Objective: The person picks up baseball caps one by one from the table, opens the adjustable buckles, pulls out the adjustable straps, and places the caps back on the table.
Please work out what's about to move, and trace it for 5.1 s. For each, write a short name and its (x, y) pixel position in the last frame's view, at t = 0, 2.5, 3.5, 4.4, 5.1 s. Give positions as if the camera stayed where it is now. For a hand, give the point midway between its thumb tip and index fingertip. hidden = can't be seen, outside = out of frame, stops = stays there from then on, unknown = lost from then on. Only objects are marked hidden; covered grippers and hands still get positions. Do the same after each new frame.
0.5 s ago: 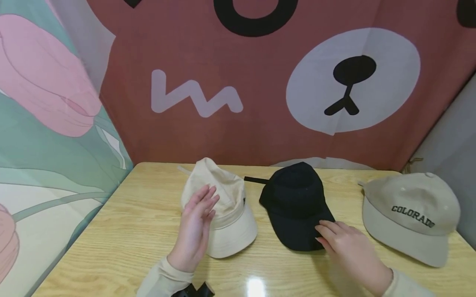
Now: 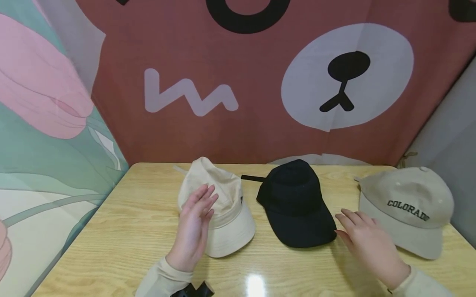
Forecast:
beige COLORADO baseball cap: (406, 210) (411, 205) (420, 180) (402, 172) (394, 167)
left hand: (210, 190) (211, 194) (211, 196) (215, 198) (217, 198)
right hand: (337, 223) (402, 227) (439, 205) (446, 201) (435, 199)

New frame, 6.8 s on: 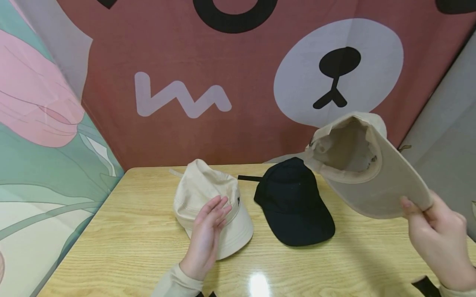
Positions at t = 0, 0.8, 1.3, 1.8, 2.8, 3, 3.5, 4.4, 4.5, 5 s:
beige COLORADO baseball cap: (362, 163) (345, 172) (336, 178) (327, 184) (305, 182) (294, 178) (281, 172) (281, 176) (283, 176) (298, 190)
left hand: (222, 203) (238, 202) (250, 203) (264, 203) (266, 194) (258, 191) (250, 189) (250, 198) (251, 201) (258, 196)
right hand: (404, 201) (387, 210) (379, 216) (372, 220) (344, 218) (334, 216) (348, 177) (319, 162) (316, 165) (330, 153)

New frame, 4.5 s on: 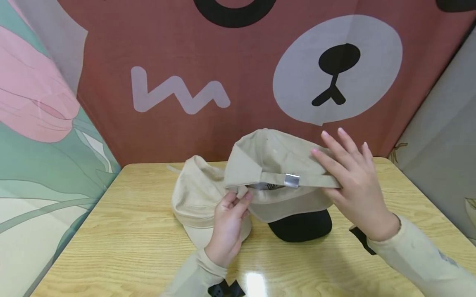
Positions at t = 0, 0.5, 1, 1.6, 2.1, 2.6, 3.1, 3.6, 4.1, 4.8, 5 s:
beige COLORADO baseball cap: (283, 173) (297, 188) (305, 195) (303, 202) (299, 214) (290, 206) (289, 212) (287, 218) (288, 227) (283, 232) (286, 226)
left hand: (250, 198) (257, 193) (253, 177) (296, 161) (290, 158) (282, 153) (297, 167) (293, 176) (289, 198) (283, 192) (283, 179)
right hand: (315, 162) (329, 150) (328, 148) (310, 156) (304, 160) (308, 161) (298, 170) (298, 178) (298, 195) (298, 188) (301, 181)

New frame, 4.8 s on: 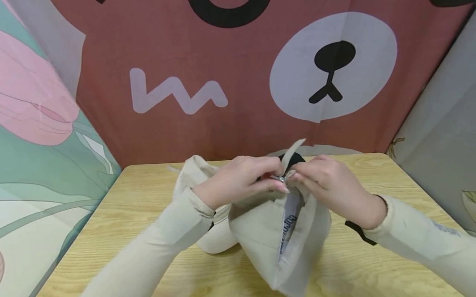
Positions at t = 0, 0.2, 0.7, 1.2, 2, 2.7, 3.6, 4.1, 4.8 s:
beige COLORADO baseball cap: (280, 227) (283, 221) (291, 215) (292, 217) (289, 221) (287, 221) (289, 218) stops
left hand: (280, 188) (280, 175) (274, 178) (275, 176) (279, 172) (280, 171) (276, 173) stops
right hand: (295, 183) (298, 176) (299, 170) (304, 175) (312, 174) (309, 174) (315, 171) (319, 169) (323, 169)

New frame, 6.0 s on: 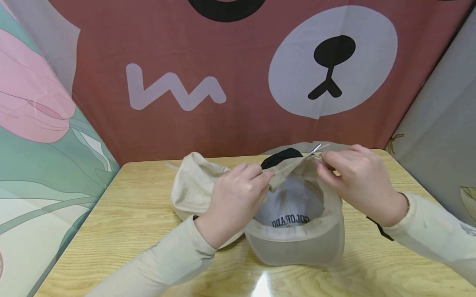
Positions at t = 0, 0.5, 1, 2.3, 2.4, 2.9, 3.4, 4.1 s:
beige COLORADO baseball cap: (294, 210) (296, 206) (300, 203) (298, 191) (298, 192) (285, 191) (273, 180) (268, 171)
left hand: (272, 176) (267, 176) (266, 177) (245, 186) (246, 189) (247, 189) (233, 185) (225, 186)
right hand: (330, 166) (337, 163) (340, 159) (359, 156) (360, 156) (341, 170) (331, 178) (334, 176)

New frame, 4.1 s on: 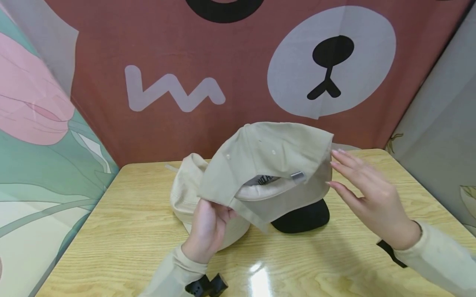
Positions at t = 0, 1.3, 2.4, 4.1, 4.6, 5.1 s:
beige COLORADO baseball cap: (267, 172) (274, 165) (284, 169) (402, 178) (407, 194) hidden
left hand: (225, 187) (221, 181) (237, 188) (242, 195) (238, 197) unknown
right hand: (333, 177) (322, 200) (320, 211) (429, 228) (456, 226) unknown

